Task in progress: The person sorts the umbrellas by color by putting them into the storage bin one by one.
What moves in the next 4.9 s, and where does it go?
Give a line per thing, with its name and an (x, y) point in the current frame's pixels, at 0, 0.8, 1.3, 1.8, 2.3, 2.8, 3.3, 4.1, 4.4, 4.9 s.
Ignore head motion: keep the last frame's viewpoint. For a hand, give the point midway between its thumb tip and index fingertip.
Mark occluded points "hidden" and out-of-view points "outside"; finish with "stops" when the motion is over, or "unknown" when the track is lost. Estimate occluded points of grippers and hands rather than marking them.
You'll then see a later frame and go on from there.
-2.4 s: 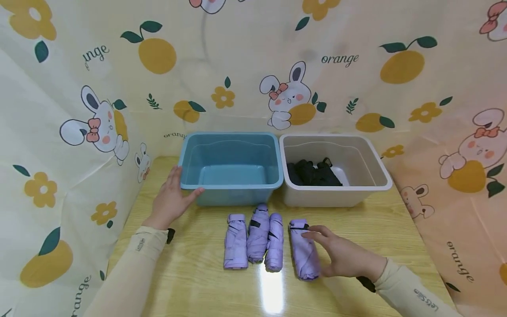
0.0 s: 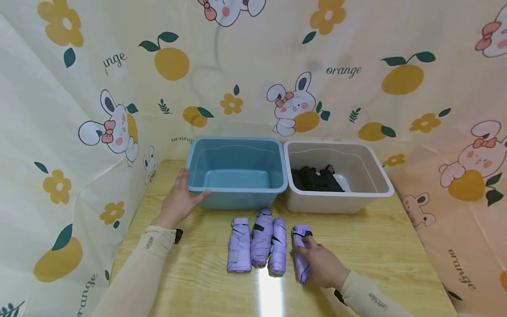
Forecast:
folded purple umbrella: (303, 254) (302, 253) (304, 252) (312, 254) (320, 242) (303, 192) (270, 161) (258, 171) (259, 179) (256, 184)
right hand: (303, 264) (303, 264) (306, 264) (311, 267) (321, 256) (307, 204) (272, 169) (256, 175) (257, 181) (257, 185)

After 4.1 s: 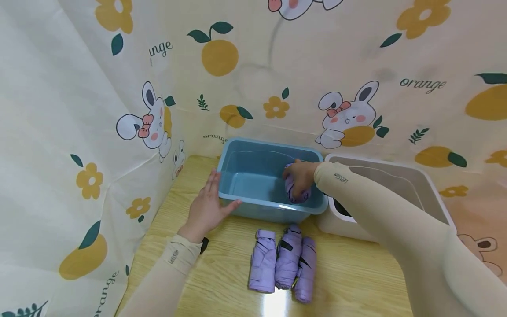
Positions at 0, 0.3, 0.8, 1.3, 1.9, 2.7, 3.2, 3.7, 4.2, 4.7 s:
folded purple umbrella: (295, 183) (294, 192) (290, 196) (290, 193) stops
right hand: (293, 188) (292, 194) (290, 197) (291, 200) (302, 186) (330, 269) (310, 281) (307, 280) stops

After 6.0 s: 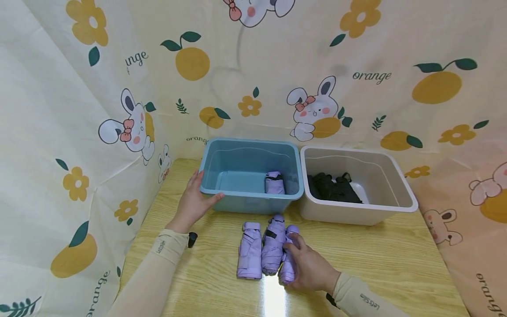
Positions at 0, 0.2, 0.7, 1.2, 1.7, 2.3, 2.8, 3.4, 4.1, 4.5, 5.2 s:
folded purple umbrella: (289, 255) (289, 255) (291, 255) (291, 255) (292, 256) (292, 256) (307, 258) (308, 211) (271, 167) (262, 170) (257, 184)
right hand: (288, 264) (288, 264) (288, 268) (291, 270) (291, 269) (292, 269) (308, 274) (312, 229) (273, 176) (263, 175) (259, 189)

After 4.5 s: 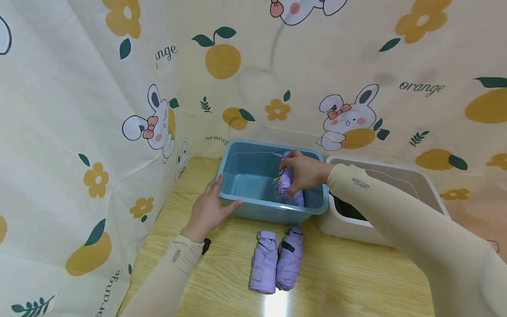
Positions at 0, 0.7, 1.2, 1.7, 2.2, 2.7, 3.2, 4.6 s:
folded purple umbrella: (286, 178) (277, 192) (277, 194) (278, 190) stops
right hand: (287, 184) (278, 197) (281, 199) (295, 192) (310, 202) (331, 252) (327, 272) (288, 267)

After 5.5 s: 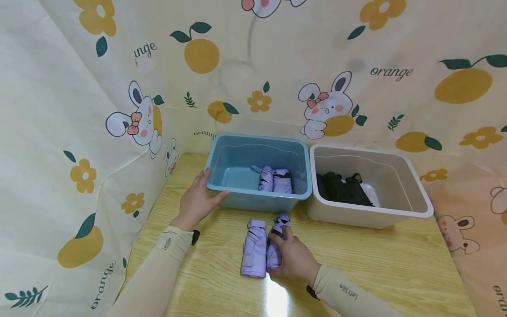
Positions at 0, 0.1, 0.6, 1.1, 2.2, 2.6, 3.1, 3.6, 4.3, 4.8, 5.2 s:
folded purple umbrella: (277, 244) (277, 244) (277, 244) (277, 245) (283, 247) (288, 255) (297, 256) (303, 224) (281, 166) (266, 164) (259, 169)
right hand: (275, 253) (275, 253) (274, 253) (274, 253) (281, 257) (287, 266) (295, 272) (302, 240) (281, 176) (266, 168) (259, 169)

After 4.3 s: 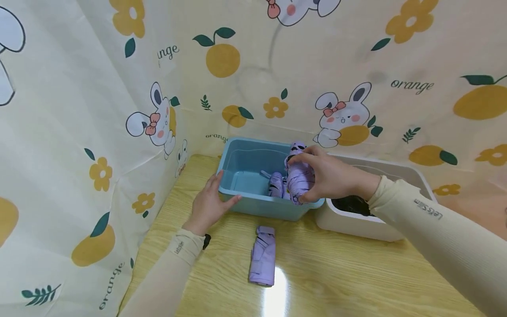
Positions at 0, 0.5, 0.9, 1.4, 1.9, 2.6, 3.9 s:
folded purple umbrella: (299, 173) (280, 170) (272, 174) (265, 180) (261, 185) (257, 188) (262, 185)
right hand: (298, 183) (280, 174) (272, 175) (266, 184) (262, 188) (258, 190) (276, 180)

